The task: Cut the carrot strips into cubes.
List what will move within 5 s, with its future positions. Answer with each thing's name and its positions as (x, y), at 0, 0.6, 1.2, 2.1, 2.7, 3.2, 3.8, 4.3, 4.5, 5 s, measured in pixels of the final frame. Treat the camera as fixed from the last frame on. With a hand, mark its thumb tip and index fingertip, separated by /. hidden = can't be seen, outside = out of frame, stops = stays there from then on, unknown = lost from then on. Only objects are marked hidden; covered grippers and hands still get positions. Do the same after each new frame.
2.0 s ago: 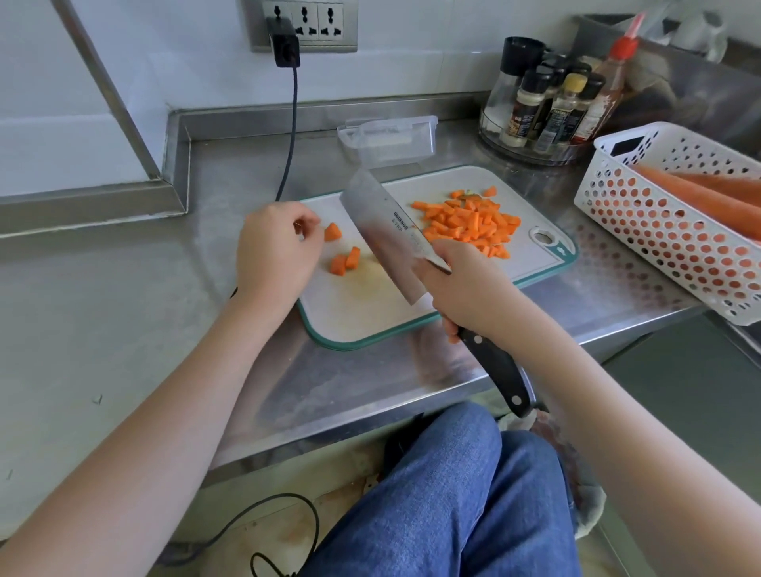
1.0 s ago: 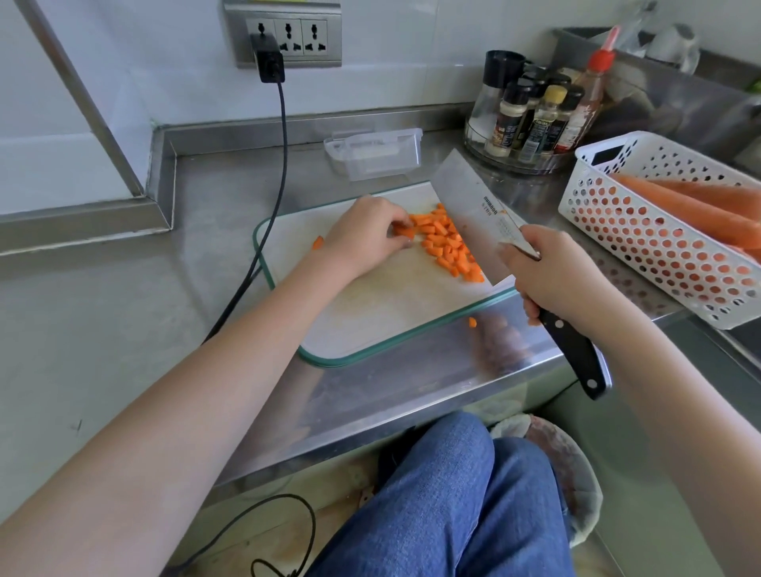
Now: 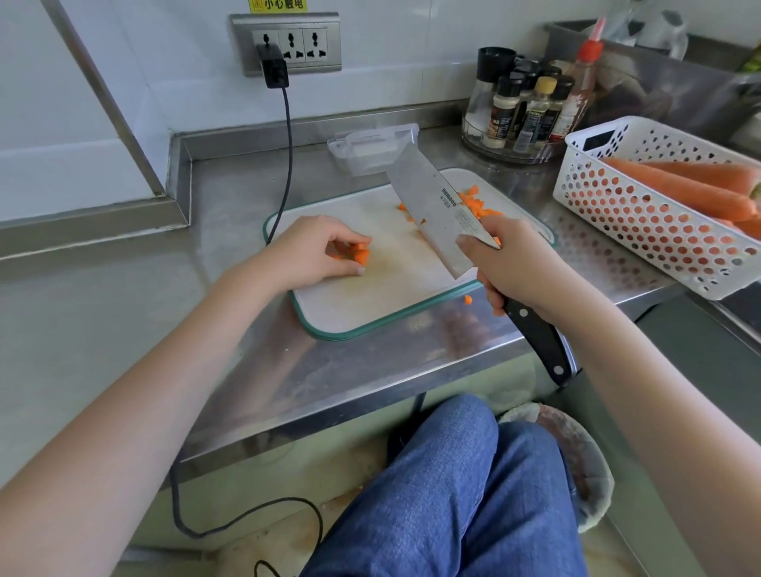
cleaver with black handle: (458, 232) (459, 235) (449, 239) (423, 256) (423, 253) (450, 233) (448, 238) (447, 234) (447, 233) (422, 238)
small bunch of carrot strips: (358, 253) (364, 259) (363, 272) (378, 269) (384, 265) (383, 266) (383, 269) (390, 274) (390, 276) (392, 266)
left hand: (361, 274)/(369, 244) (367, 277)/(376, 254) (370, 297)/(382, 253) (373, 284)/(382, 260) (378, 277)/(370, 251) (379, 275)/(383, 247) (375, 272)/(393, 247) (390, 280)/(399, 266) (394, 287)/(397, 267) (392, 273)/(388, 270)
right hand: (459, 233)/(459, 244) (464, 235)/(468, 251) (452, 240)/(452, 253) (427, 253)/(431, 269) (428, 250)/(433, 266) (455, 237)/(462, 253) (452, 240)/(456, 257) (449, 236)/(451, 252) (450, 233)/(451, 248) (429, 239)/(436, 256)

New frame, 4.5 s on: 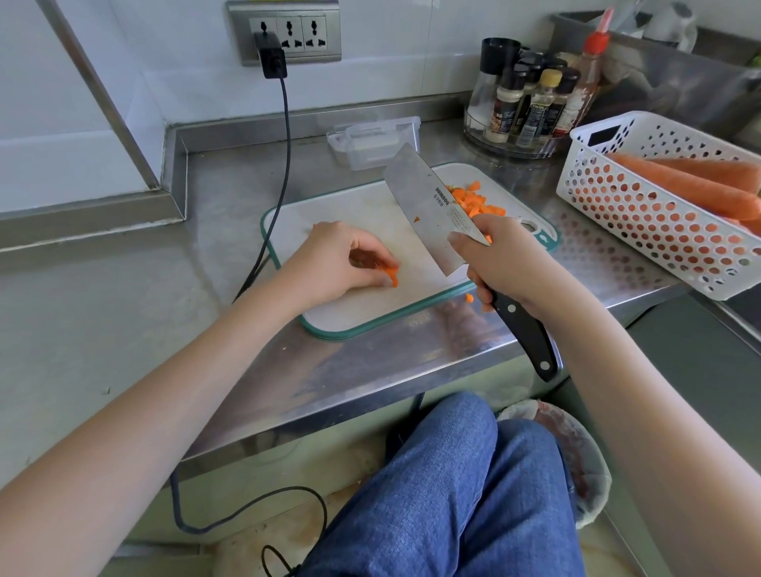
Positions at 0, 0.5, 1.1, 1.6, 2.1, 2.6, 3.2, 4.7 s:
cleaver with black handle: (449, 230) (424, 235) (404, 243) (412, 224) (397, 249) (413, 232) (401, 241) (417, 235)
small bunch of carrot strips: (390, 274) (392, 263) (392, 258) (389, 261) (387, 261) (386, 262) (386, 264) hidden
left hand: (394, 285)/(398, 265) (392, 270)/(388, 267) (393, 264)/(387, 263) (390, 264)/(384, 242) (385, 262)/(380, 262) (384, 263)/(378, 263) (378, 263)/(373, 270) (315, 241)/(323, 227)
right hand: (452, 230)/(453, 245) (431, 236)/(437, 254) (413, 253)/(422, 262) (428, 227)/(443, 247) (410, 252)/(418, 260) (430, 232)/(447, 251) (411, 248)/(418, 257) (426, 234)/(432, 249)

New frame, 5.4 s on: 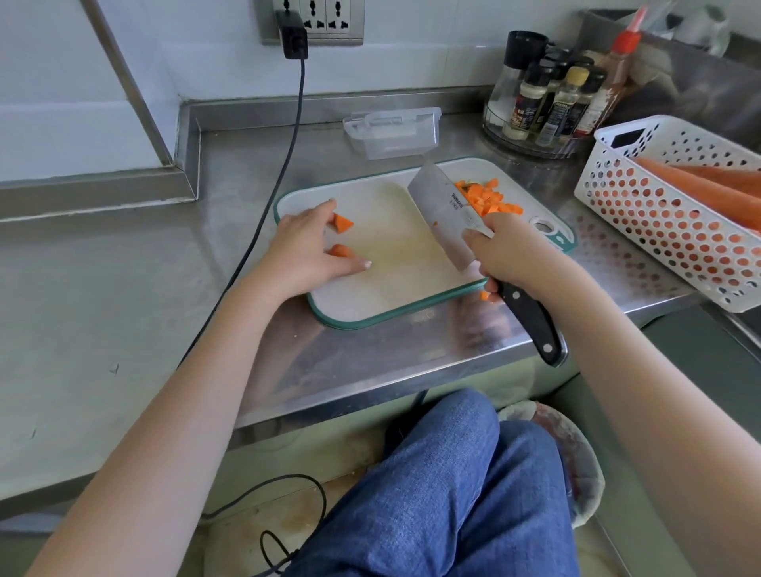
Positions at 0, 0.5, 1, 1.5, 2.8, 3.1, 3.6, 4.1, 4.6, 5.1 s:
cleaver with black handle: (464, 234) (443, 239) (437, 245) (437, 249) (438, 249) (439, 251) (422, 246) (419, 241) (398, 232) (419, 227)
carrot wedge pieces: (341, 232) (355, 243) (368, 246) (376, 253) (385, 257) (385, 260) (391, 257) (396, 260) (392, 258) (392, 255)
left hand: (367, 258)/(344, 213) (357, 260)/(357, 234) (375, 267)/(375, 236) (381, 272)/(386, 242) (391, 269)/(394, 248) (389, 276)/(393, 249) (391, 268)/(393, 252) (389, 261)/(389, 256) (391, 262)/(388, 256) (389, 258)/(393, 241)
right hand: (471, 228)/(473, 237) (448, 236)/(451, 252) (441, 240)/(444, 254) (441, 244)/(444, 258) (444, 248)/(441, 257) (444, 250)/(444, 261) (430, 244)/(437, 258) (427, 237)/(433, 249) (406, 236)/(418, 245) (433, 228)/(447, 248)

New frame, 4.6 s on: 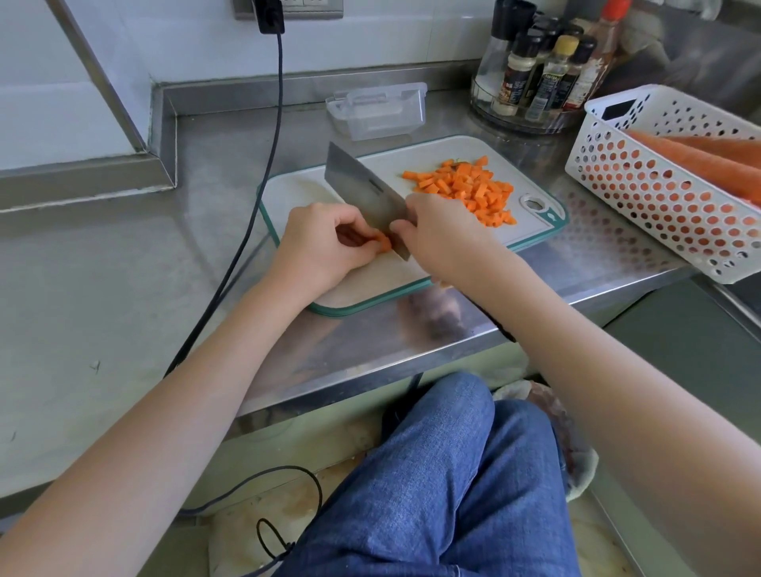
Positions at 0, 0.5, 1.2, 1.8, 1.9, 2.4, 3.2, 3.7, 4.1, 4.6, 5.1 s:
cleaver with black handle: (386, 214) (407, 207) (407, 210) (396, 218) (393, 221) (415, 197) (390, 218) (406, 208) (418, 213) (398, 226) (420, 212)
left hand: (380, 245)/(377, 240) (378, 242)/(381, 224) (393, 255)/(378, 227) (384, 247)/(379, 242) (385, 248)/(378, 244) (381, 246)/(377, 226) (330, 183)/(334, 202) (376, 222)/(374, 227) (383, 243)/(382, 231) (381, 241)/(374, 236) (369, 231)/(368, 222)
right hand: (395, 218)/(407, 227) (422, 209)/(436, 228) (421, 213)/(439, 233) (409, 224)/(416, 238) (403, 229)/(414, 240) (428, 204)/(447, 225) (404, 226)/(410, 239) (421, 213)/(439, 233) (433, 214)/(447, 233) (409, 236)/(422, 246) (436, 212)/(446, 232)

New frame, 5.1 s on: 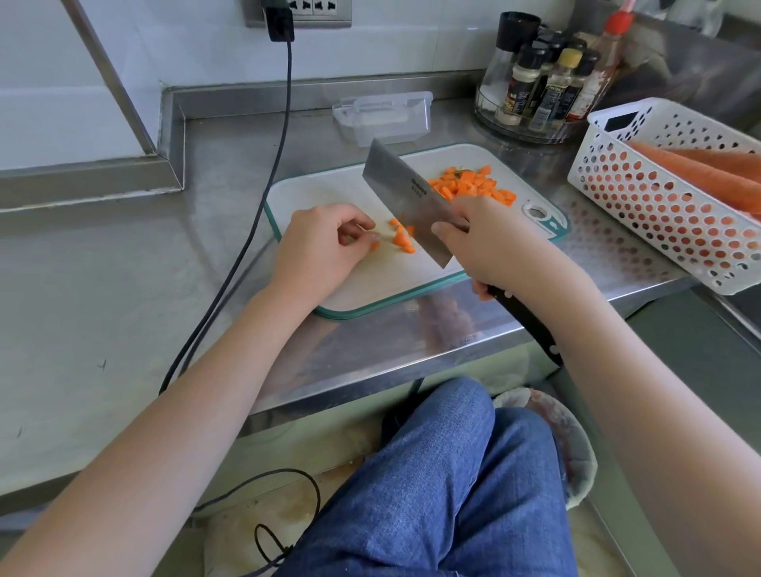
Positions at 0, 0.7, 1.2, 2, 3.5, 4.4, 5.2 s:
cleaver with black handle: (424, 218) (419, 226) (397, 228) (414, 207) (437, 220) (440, 206) (453, 226)
left hand: (373, 235)/(373, 226) (360, 225)/(369, 224) (319, 201)/(336, 200) (329, 209)/(349, 212) (346, 233)/(388, 178) (354, 238)/(397, 229) (415, 241)/(423, 223)
right hand: (441, 218)/(450, 238) (435, 227)/(449, 245) (415, 236)/(430, 253) (428, 216)/(443, 235) (440, 225)/(442, 243) (447, 210)/(438, 223) (498, 249)/(501, 234)

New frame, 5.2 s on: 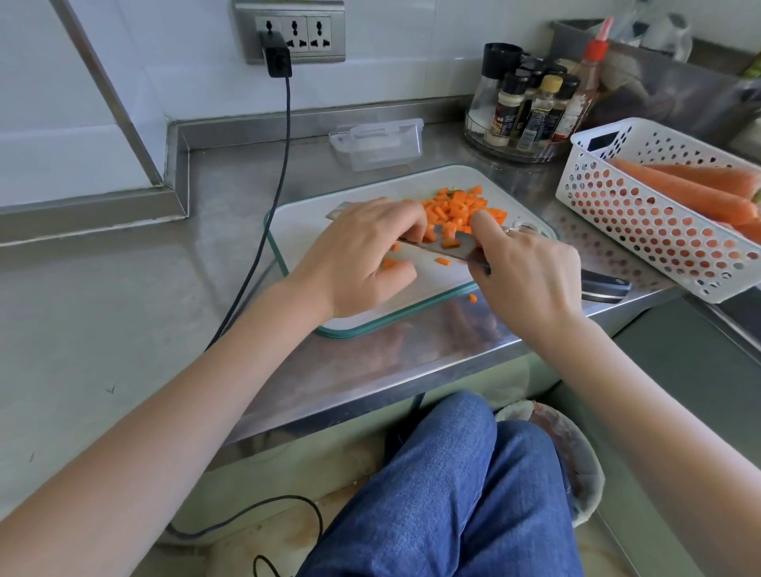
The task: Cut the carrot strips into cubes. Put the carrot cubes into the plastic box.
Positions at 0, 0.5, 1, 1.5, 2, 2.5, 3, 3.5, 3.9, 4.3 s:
cleaver with black handle: (446, 245) (453, 252) (451, 247) (500, 202) (530, 205) (539, 214) (532, 176) (542, 195) (551, 211) (554, 192)
clear plastic box: (377, 144) (377, 144) (377, 144) (377, 144) (377, 144) (377, 144) (387, 142) (364, 199) (364, 193) (360, 190)
left hand: (410, 261)/(417, 244) (436, 242)/(453, 248) (446, 224)/(444, 250) (345, 221)/(330, 199) (341, 242)/(319, 212) (340, 228)/(326, 234) (380, 153)/(373, 128) (351, 213)/(362, 200) (379, 209)/(377, 190) (376, 171)/(365, 156)
right hand: (490, 266)/(492, 252) (490, 269)/(490, 258) (478, 266)/(484, 249) (507, 221)/(521, 235) (530, 211)/(537, 223) (543, 219)/(557, 215) (529, 187)/(527, 207) (540, 209)/(534, 219) (554, 226)/(555, 242) (573, 207)/(577, 224)

